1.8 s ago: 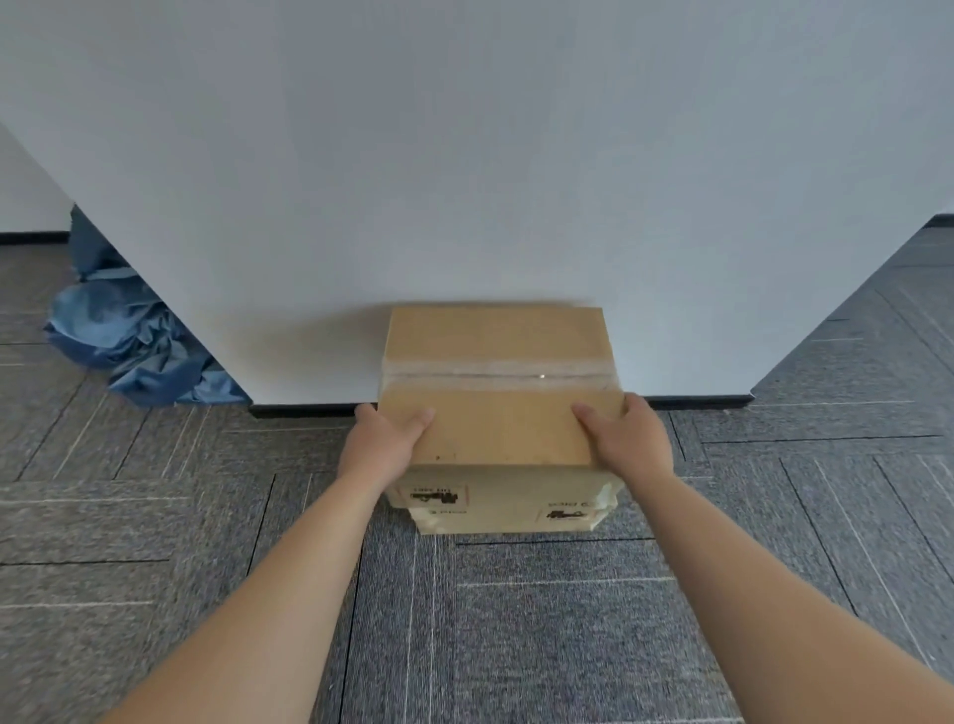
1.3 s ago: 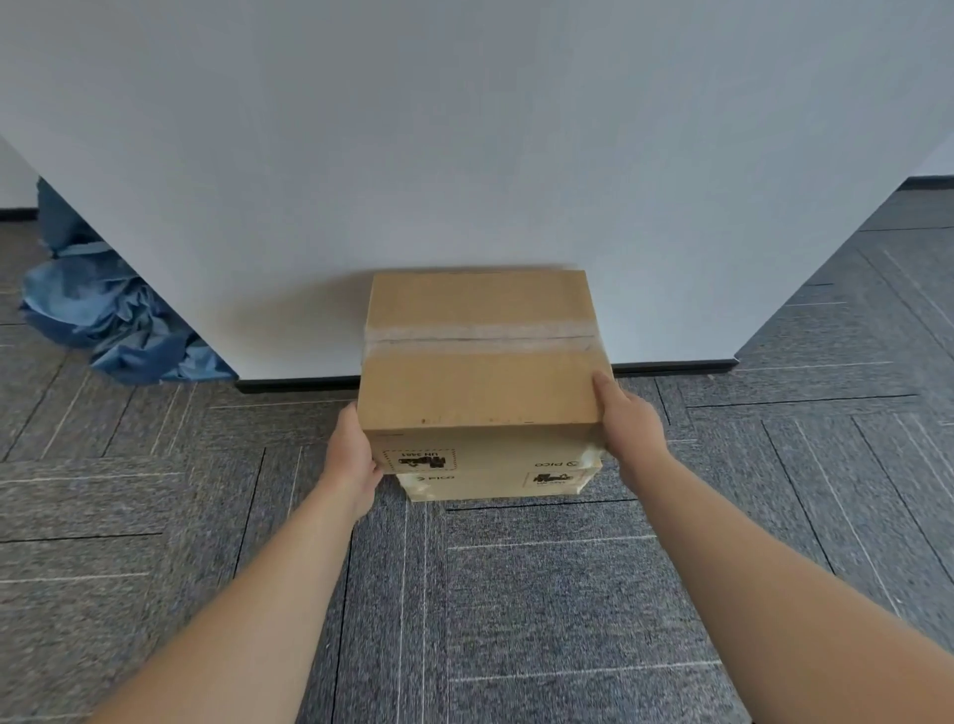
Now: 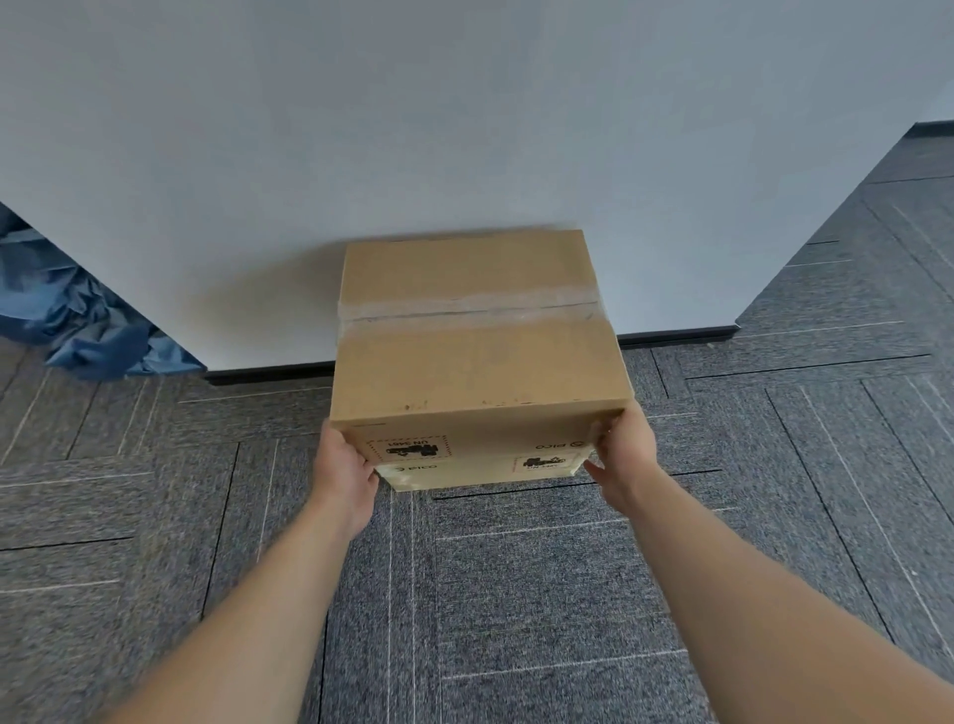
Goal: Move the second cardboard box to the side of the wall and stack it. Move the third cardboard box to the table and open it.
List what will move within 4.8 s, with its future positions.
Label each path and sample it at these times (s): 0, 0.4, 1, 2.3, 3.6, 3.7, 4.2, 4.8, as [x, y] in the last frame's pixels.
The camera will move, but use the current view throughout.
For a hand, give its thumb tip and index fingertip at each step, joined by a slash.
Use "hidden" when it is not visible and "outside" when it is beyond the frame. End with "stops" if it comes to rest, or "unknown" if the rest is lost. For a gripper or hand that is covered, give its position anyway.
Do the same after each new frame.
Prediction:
taped brown cardboard box: [477, 337] [484, 337] [481, 350] [540, 384] [540, 384] hidden hidden hidden
left hand: [347, 426]/[373, 416] [330, 386]/[355, 387] [424, 377]/[337, 327] unknown
right hand: [613, 411]/[596, 403] [619, 391]/[608, 392] [545, 362]/[598, 327] unknown

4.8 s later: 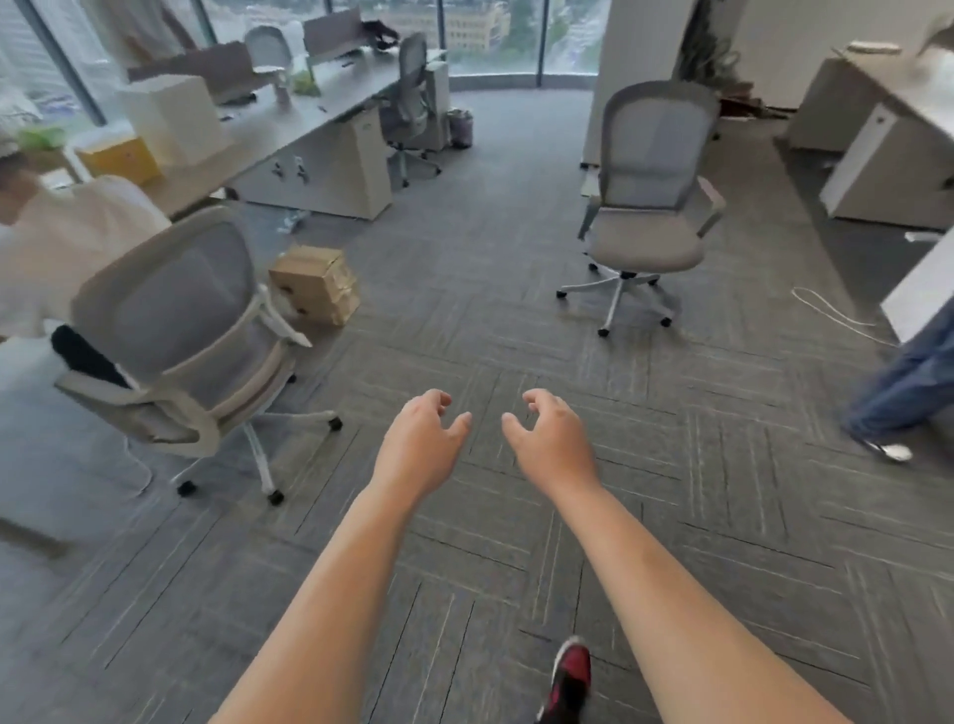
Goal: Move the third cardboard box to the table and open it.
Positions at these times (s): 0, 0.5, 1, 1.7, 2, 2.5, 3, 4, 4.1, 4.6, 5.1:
left hand: [467, 409]/[446, 395] [512, 243]/[494, 242] [464, 167]/[453, 170] [446, 113]/[435, 116] [405, 103]/[395, 109] [364, 83]/[356, 89] [340, 80]/[332, 87] [291, 140]/[290, 150] [293, 153]/[292, 164] [309, 229]/[313, 241] [316, 258]/[319, 269]
right hand: [507, 411]/[525, 394] [537, 240]/[546, 235] [486, 162]/[495, 159] [459, 112]/[462, 113] [420, 100]/[421, 101] [374, 80]/[375, 80] [349, 77]/[345, 78] [281, 138]/[273, 145] [283, 152]/[275, 159] [297, 227]/[290, 233] [297, 258]/[279, 259]

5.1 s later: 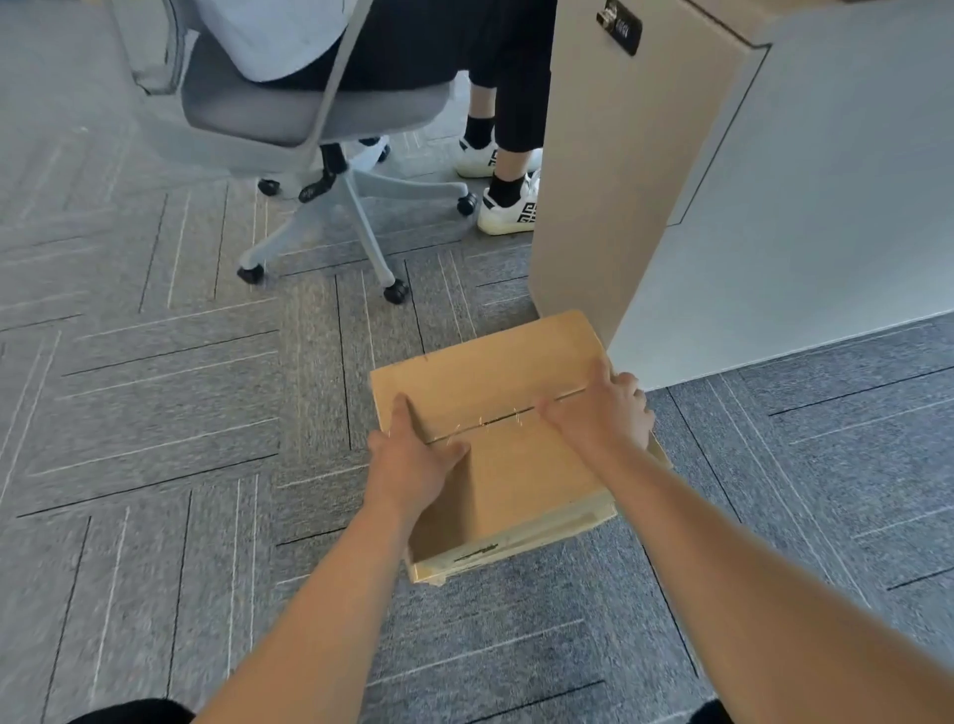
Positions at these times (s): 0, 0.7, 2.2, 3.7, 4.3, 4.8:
brown cardboard box with flaps: [499, 440] [305, 112] hidden hidden hidden hidden
right hand: [538, 398]/[599, 364] outside unknown

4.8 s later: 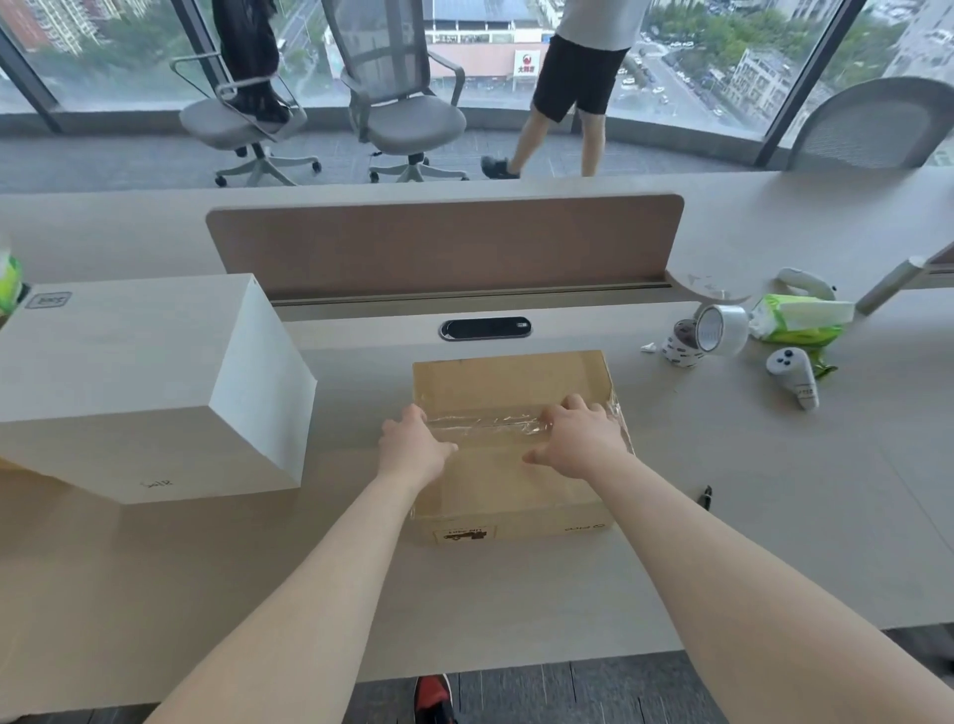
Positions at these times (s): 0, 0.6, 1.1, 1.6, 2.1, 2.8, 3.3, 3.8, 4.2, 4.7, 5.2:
brown cardboard box with flaps: [514, 442] [514, 443] [522, 454] [521, 466] [521, 465] [528, 456] [520, 432] [514, 459] [515, 455] [520, 452] [514, 447]
left hand: [455, 443]/[423, 422] [464, 415]/[434, 423] [480, 497]/[463, 511] [471, 531]/[475, 510] [454, 456]/[428, 441] [434, 374]/[417, 368] [458, 321]/[426, 300] [480, 357]/[460, 349] [475, 367]/[460, 346] [501, 445]/[510, 430] [482, 406]/[477, 414]
right hand: [521, 452]/[543, 418] [535, 401]/[566, 432] [601, 495]/[609, 500] [599, 507]/[595, 511] [607, 443]/[613, 435] [593, 372]/[617, 363] [547, 336]/[563, 311] [516, 348]/[528, 354] [521, 351]/[526, 354] [534, 437]/[524, 428] [547, 418]/[557, 419]

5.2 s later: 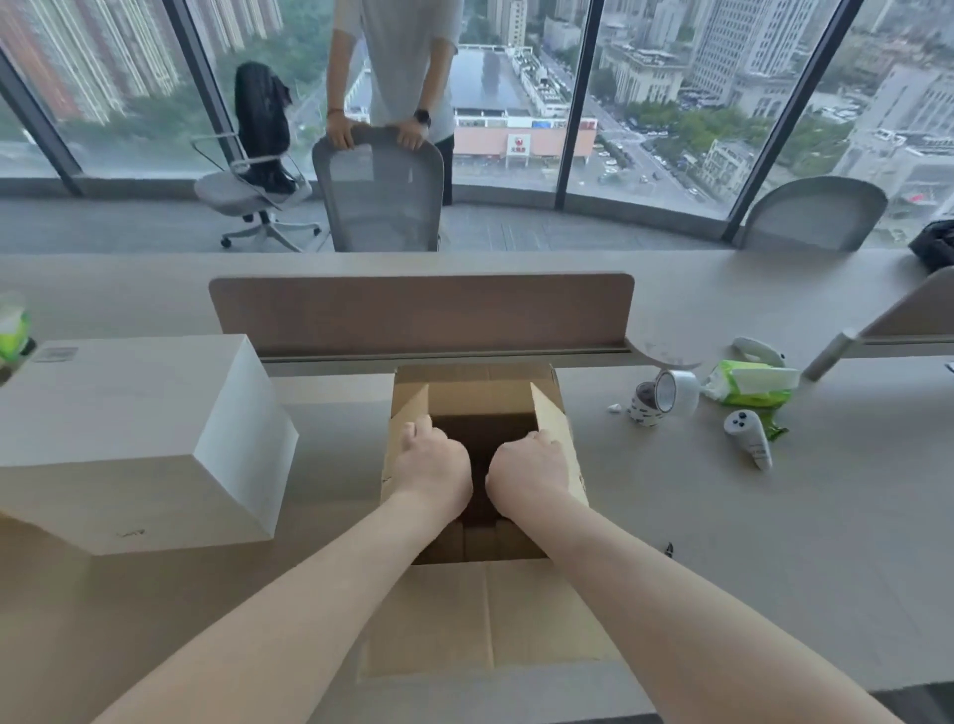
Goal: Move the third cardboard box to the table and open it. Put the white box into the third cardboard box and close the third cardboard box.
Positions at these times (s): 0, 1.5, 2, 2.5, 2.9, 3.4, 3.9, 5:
brown cardboard box with flaps: [480, 500] [487, 513] [484, 471] stops
white box with small logo: [137, 418] [137, 418] [137, 418] [137, 418] [137, 421] [142, 421] [169, 386] [489, 453]
left hand: [445, 459]/[441, 467] [431, 478]/[417, 460] [316, 441]/[299, 419] [42, 412]/[28, 392] [50, 418]/[23, 404] [55, 417]/[6, 387] [67, 386]/[20, 353] [447, 458]/[390, 433]
right hand: [505, 471]/[516, 473] [545, 479]/[559, 466] [382, 423]/[395, 390] [138, 392]/[179, 364] [124, 403]/[201, 377] [114, 409]/[219, 366] [155, 376]/[262, 328] [520, 446]/[591, 412]

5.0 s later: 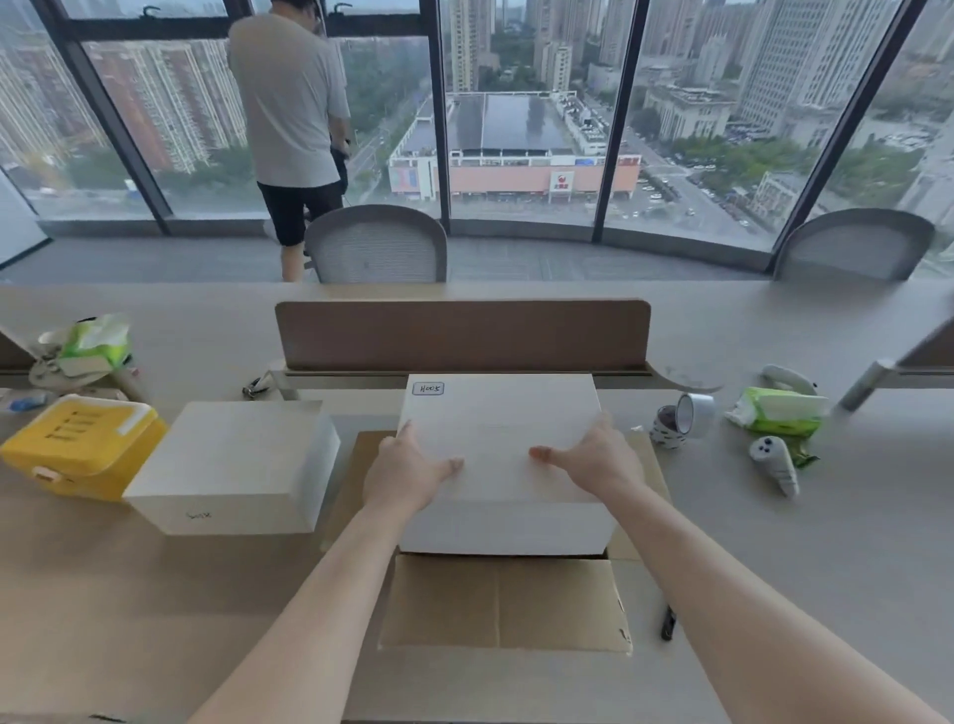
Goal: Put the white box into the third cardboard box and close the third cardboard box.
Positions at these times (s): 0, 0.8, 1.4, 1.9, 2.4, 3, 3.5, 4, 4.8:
brown cardboard box with flaps: [504, 564] [504, 564] [504, 564] [504, 564] [504, 564] [504, 564] [504, 564] [498, 518] [485, 514]
white box with small logo: [504, 455] [502, 460] [496, 482] [495, 496] stops
left hand: [463, 453]/[417, 431] [461, 459]/[414, 427] [454, 486]/[422, 463] [450, 510]/[435, 496] [458, 533]/[433, 486] [456, 527]/[435, 483] [433, 538]/[419, 534] [423, 544]/[399, 533] [431, 564]/[419, 568]
right hand: [529, 447]/[598, 421] [531, 456]/[595, 433] [522, 479]/[583, 457] [548, 503]/[569, 500] [529, 536]/[568, 501] [533, 531]/[570, 487] [560, 539]/[576, 538] [579, 551]/[605, 559] [564, 581]/[564, 567]

